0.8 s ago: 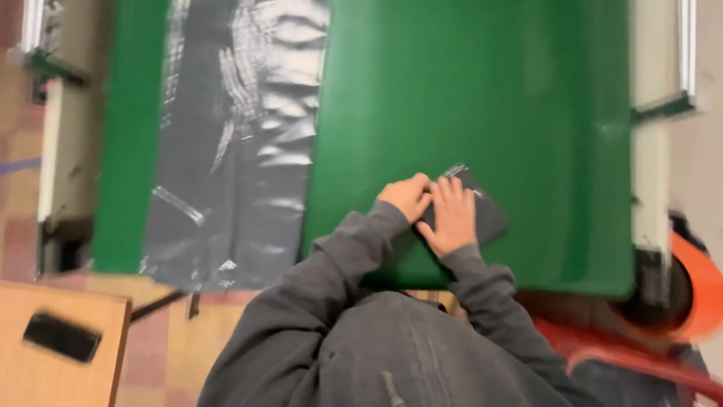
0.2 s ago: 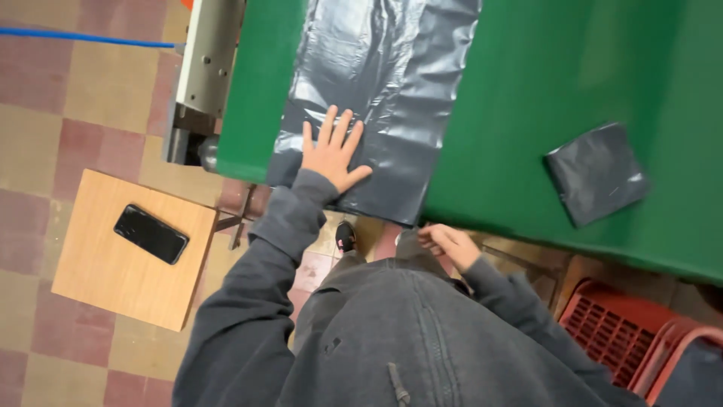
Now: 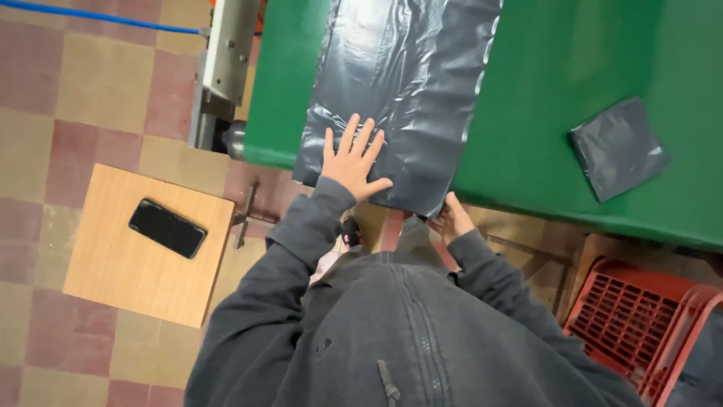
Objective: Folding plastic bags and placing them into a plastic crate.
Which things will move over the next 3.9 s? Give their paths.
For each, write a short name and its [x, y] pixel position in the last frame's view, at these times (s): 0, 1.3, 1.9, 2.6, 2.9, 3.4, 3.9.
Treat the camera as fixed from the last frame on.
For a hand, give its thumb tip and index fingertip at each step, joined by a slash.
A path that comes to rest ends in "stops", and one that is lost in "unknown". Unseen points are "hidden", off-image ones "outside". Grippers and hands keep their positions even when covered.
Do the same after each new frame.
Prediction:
dark gray plastic bag: [398, 90] [394, 49] [392, 66] [385, 75] [405, 96] [414, 115] [536, 183]
left hand: [394, 186]/[382, 134] [320, 72]/[314, 79] [381, 19]/[384, 22] [343, 91]/[339, 60] [367, 130]/[363, 127] [412, 83]/[396, 70] [544, 155]/[529, 142]
right hand: [449, 194]/[434, 199] outside [435, 8]/outside [425, 99]/[420, 72] [372, 132]/[365, 115] [428, 129]/[429, 128] [561, 205]/[570, 210]

